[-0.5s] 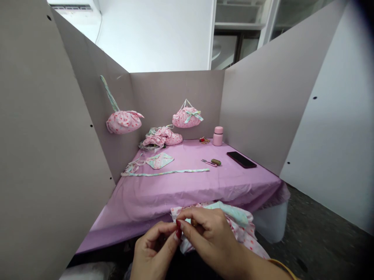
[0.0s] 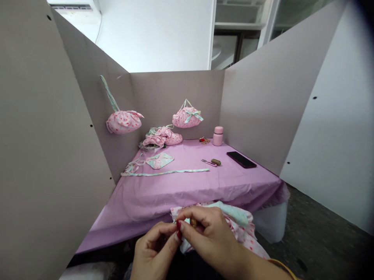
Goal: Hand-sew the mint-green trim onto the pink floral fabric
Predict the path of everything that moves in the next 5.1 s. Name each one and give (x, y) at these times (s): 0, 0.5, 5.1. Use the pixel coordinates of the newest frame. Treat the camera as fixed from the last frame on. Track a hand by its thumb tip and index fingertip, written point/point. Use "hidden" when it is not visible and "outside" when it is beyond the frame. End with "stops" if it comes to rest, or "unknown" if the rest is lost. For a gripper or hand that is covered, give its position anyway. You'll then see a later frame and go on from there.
sewing needle: (177, 223) (180, 226) (170, 215)
thin sewing thread: (179, 222) (182, 223) (172, 211)
left hand: (182, 232)/(183, 227) (184, 235)/(187, 234) (171, 221)/(170, 220)
right hand: (182, 225)/(174, 227) (184, 230)/(180, 229) (177, 212)/(170, 218)

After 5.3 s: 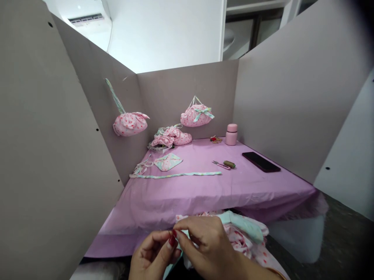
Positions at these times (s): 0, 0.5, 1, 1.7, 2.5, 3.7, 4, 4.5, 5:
sewing needle: (172, 231) (179, 230) (185, 232) stops
thin sewing thread: (174, 229) hidden hidden (185, 233) stops
left hand: (174, 238)/(172, 236) (183, 237)/(180, 235) (189, 237)/(186, 237) (189, 242)/(188, 240) stops
right hand: (180, 231)/(172, 237) (213, 276)/outside (209, 254)/(201, 256) (190, 233)/(184, 242) (191, 235)/(186, 244) stops

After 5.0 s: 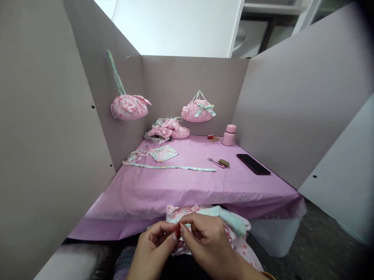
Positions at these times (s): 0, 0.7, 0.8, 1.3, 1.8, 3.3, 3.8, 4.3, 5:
sewing needle: (176, 222) (177, 223) (176, 223) (176, 223) (177, 222) (168, 219) (170, 220) (174, 221) (175, 224)
left hand: (183, 232)/(181, 231) (184, 233)/(181, 231) (184, 232)/(181, 231) (183, 232)/(181, 230) (183, 232)/(181, 231) (170, 225)/(168, 222) (175, 228)/(171, 224) (179, 229)/(174, 225) (180, 232)/(178, 230)

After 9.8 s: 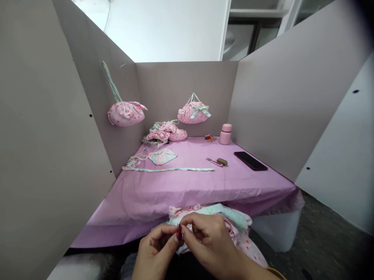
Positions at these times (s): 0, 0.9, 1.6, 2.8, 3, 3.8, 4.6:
thin sewing thread: (180, 225) (180, 225) (180, 225) (181, 228) (181, 229) (179, 228) (190, 212)
left hand: (183, 233)/(183, 231) (182, 234)/(183, 232) (183, 234)/(183, 231) (184, 236)/(186, 232) (184, 237)/(188, 235) (183, 236)/(186, 233) (184, 218)/(182, 227)
right hand: (185, 226)/(179, 233) (184, 228)/(177, 232) (183, 228)/(174, 228) (186, 231)/(179, 236) (187, 234)/(181, 237) (180, 233)/(174, 230) (199, 198)/(199, 204)

